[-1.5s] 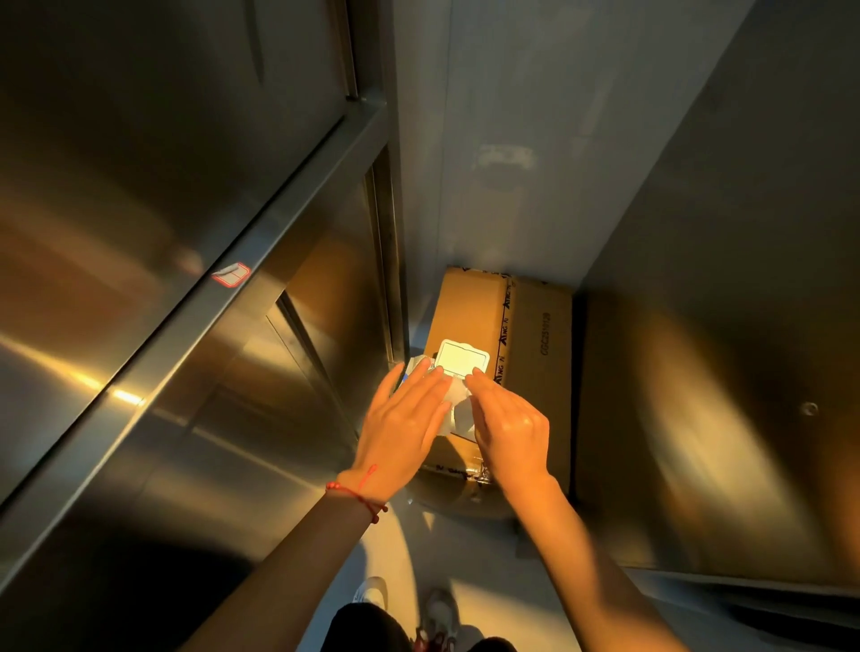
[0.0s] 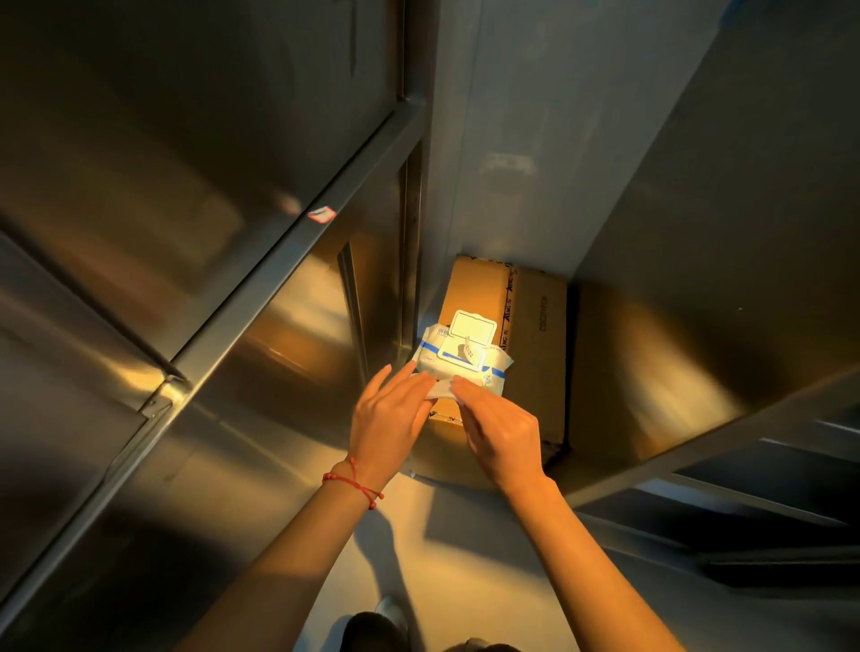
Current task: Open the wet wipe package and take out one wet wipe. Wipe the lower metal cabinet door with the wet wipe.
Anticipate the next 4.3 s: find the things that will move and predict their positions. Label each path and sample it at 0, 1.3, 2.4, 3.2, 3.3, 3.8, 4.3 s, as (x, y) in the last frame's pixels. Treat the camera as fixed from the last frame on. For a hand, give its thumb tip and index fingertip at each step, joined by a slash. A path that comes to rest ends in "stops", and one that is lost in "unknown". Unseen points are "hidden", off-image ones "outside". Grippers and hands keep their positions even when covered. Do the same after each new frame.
white wet wipe: (442, 389) (450, 521) outside outside hidden hidden hidden
left hand: (423, 409)/(428, 381) (462, 584)/(449, 538) outside outside unknown
right hand: (457, 410)/(458, 385) (462, 589)/(461, 553) outside outside unknown

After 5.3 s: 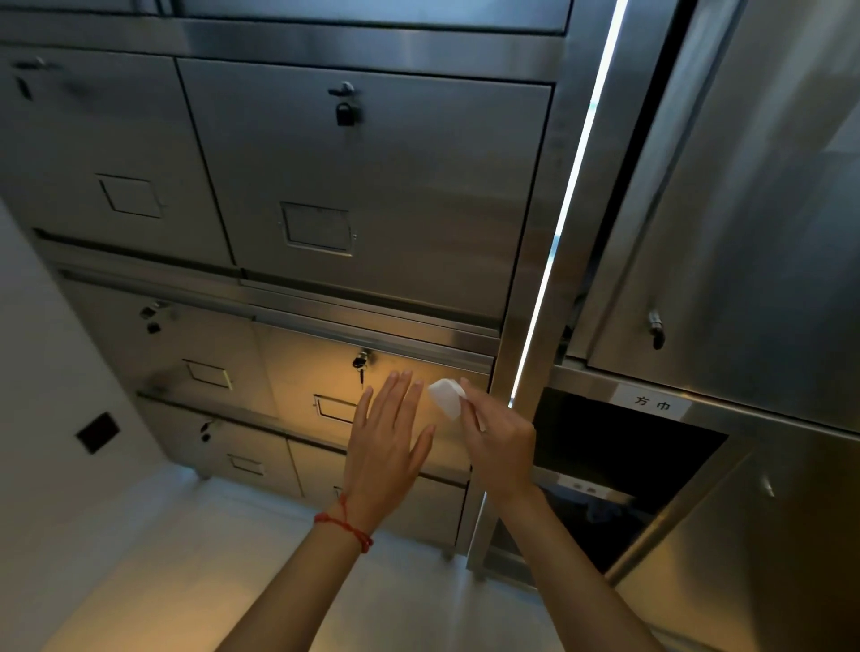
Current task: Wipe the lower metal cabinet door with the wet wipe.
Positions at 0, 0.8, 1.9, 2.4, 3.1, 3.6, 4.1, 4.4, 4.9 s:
white wet wipe: (447, 397) (274, 357) (72, 310) (26, 302) outside (13, 279) (37, 280) (49, 282) (70, 287)
left hand: (436, 412)/(418, 396) (238, 365)/(247, 352) (41, 312)/(39, 316) outside/(5, 311) outside (17, 305)/(10, 279) (20, 280)/(42, 271) (48, 287)/(52, 272) (62, 294)/(65, 279)
right hand: (454, 409)/(462, 384) (285, 368)/(284, 347) (86, 317)/(82, 298) (40, 309)/(33, 290) (5, 306)/outside (19, 281)/(19, 276) (46, 283)/(36, 276) (50, 283)/(49, 277) (79, 295)/(70, 280)

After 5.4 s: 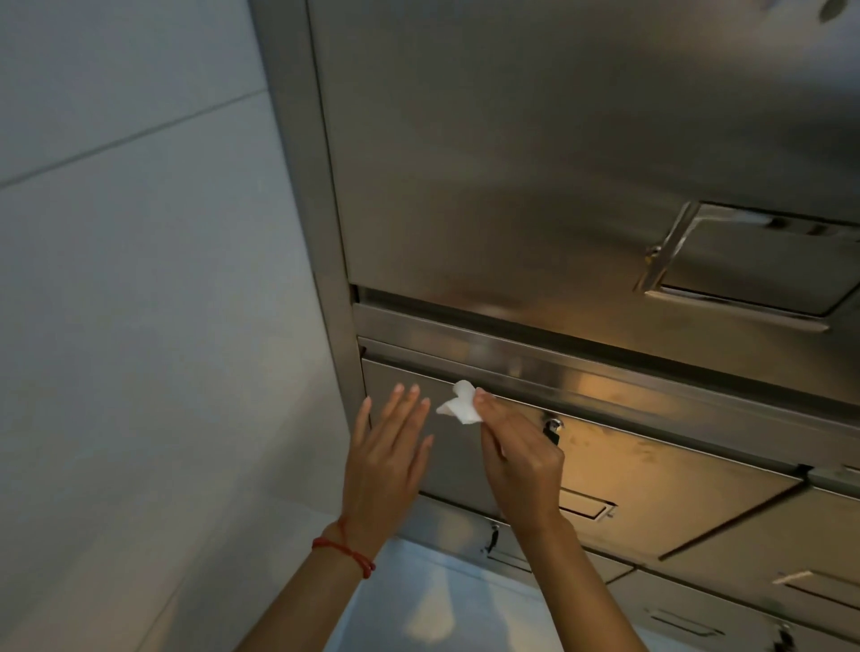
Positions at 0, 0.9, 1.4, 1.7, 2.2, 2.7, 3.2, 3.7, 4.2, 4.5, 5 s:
white wet wipe: (461, 403) (433, 378) (433, 370) (441, 370) (439, 369) (439, 370) (445, 374) (437, 373) stops
left hand: (430, 426)/(423, 399) (419, 415)/(407, 378) (408, 406)/(397, 371) (407, 407)/(397, 371) (407, 405)/(395, 369) (408, 409)/(393, 369) stops
right hand: (486, 414)/(479, 392) (448, 391)/(452, 374) (423, 381)/(418, 365) (434, 382)/(426, 365) (430, 382)/(423, 364) (435, 381)/(424, 363) (447, 385)/(427, 369) (436, 385)/(418, 369) stops

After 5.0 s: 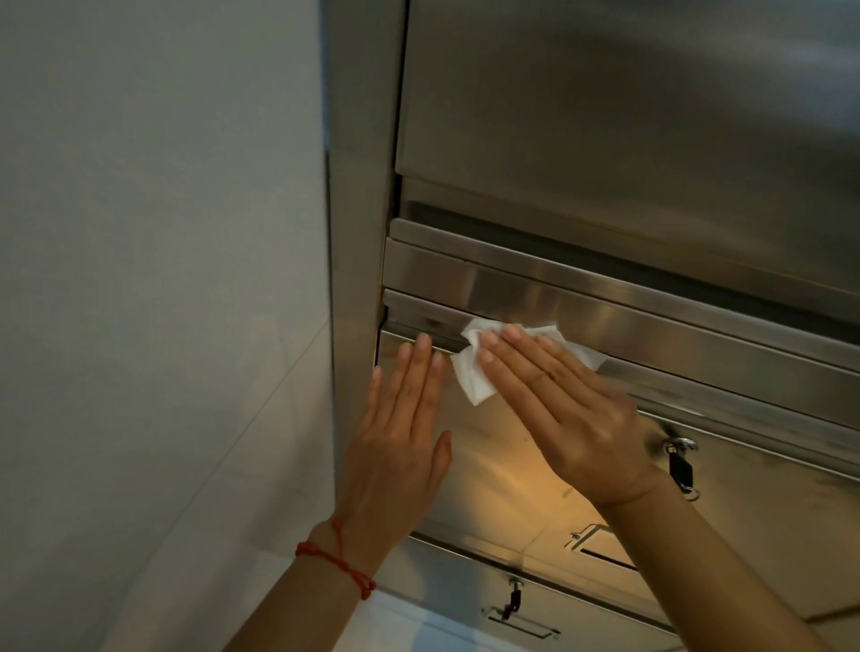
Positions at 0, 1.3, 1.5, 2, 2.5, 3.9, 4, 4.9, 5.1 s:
white wet wipe: (511, 355) (478, 343) (462, 341) (477, 345) (526, 360) (622, 393) (639, 399) (638, 398) (626, 396)
left hand: (446, 422)/(429, 352) (399, 413)/(377, 343) (398, 412)/(378, 344) (398, 425)/(380, 349) (443, 425)/(431, 354) (490, 427)/(491, 357) (494, 429)/(490, 356) stops
right hand: (508, 369)/(490, 339) (473, 357)/(452, 327) (457, 353)/(435, 324) (469, 357)/(450, 327) (523, 373)/(501, 341) (616, 408)/(604, 374) (630, 413)/(622, 379) (628, 413)/(618, 377) (620, 416)/(605, 379)

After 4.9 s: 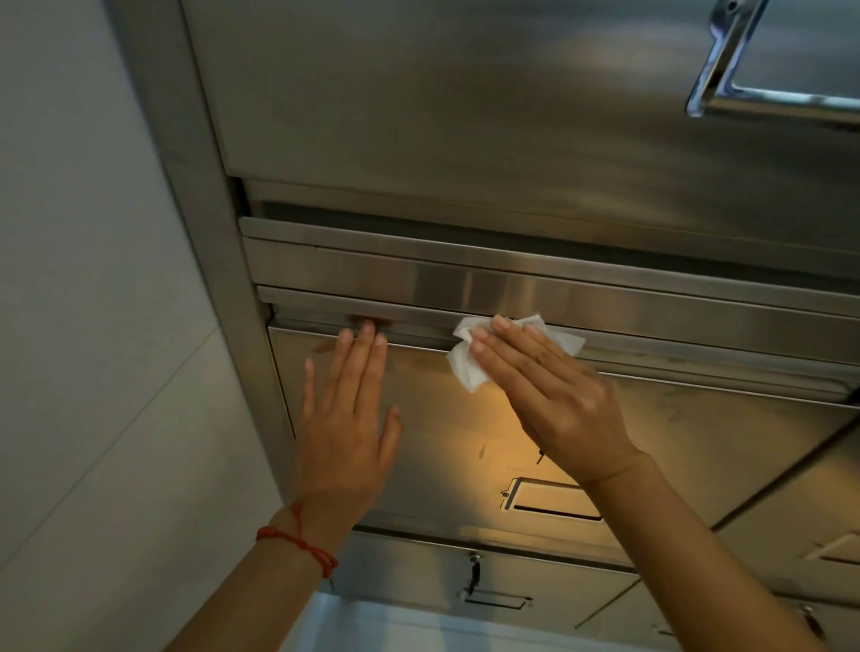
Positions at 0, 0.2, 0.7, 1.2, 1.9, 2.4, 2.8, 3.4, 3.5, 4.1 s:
white wet wipe: (501, 347) (492, 347) (501, 348) (499, 349) (485, 345) (456, 340) (451, 340) (532, 351) (531, 350) (553, 354)
right hand: (499, 362)/(479, 331) (494, 367)/(470, 335) (502, 367)/(482, 332) (501, 370)/(480, 335) (483, 363)/(463, 332) (457, 352)/(431, 325) (453, 353)/(427, 325) (532, 374)/(512, 338) (531, 375)/(511, 339) (559, 375)/(533, 342)

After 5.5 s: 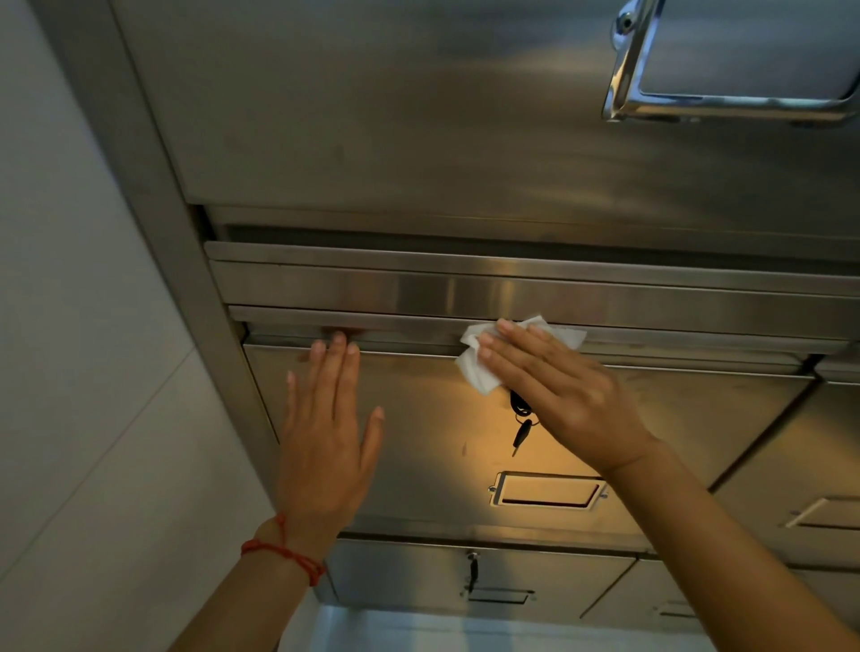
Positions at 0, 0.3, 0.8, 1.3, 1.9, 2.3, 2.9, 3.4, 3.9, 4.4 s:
white wet wipe: (509, 348) (521, 350) (520, 350) (552, 353) (546, 354) (564, 355) (591, 356) (598, 358) (615, 358) (610, 356)
left hand: (378, 400)/(350, 345) (375, 401)/(350, 344) (377, 403)/(350, 345) (375, 404)/(347, 346) (379, 401)/(347, 348) (386, 399)/(348, 344) (472, 424)/(453, 354) (495, 415)/(477, 347) stops
right hand: (516, 366)/(488, 339) (526, 365)/(500, 339) (526, 369)/(501, 340) (558, 370)/(533, 342) (551, 368)/(526, 343) (572, 373)/(550, 345) (602, 371)/(573, 344) (598, 372)/(581, 343) (617, 368)/(596, 343) (608, 371)/(591, 343)

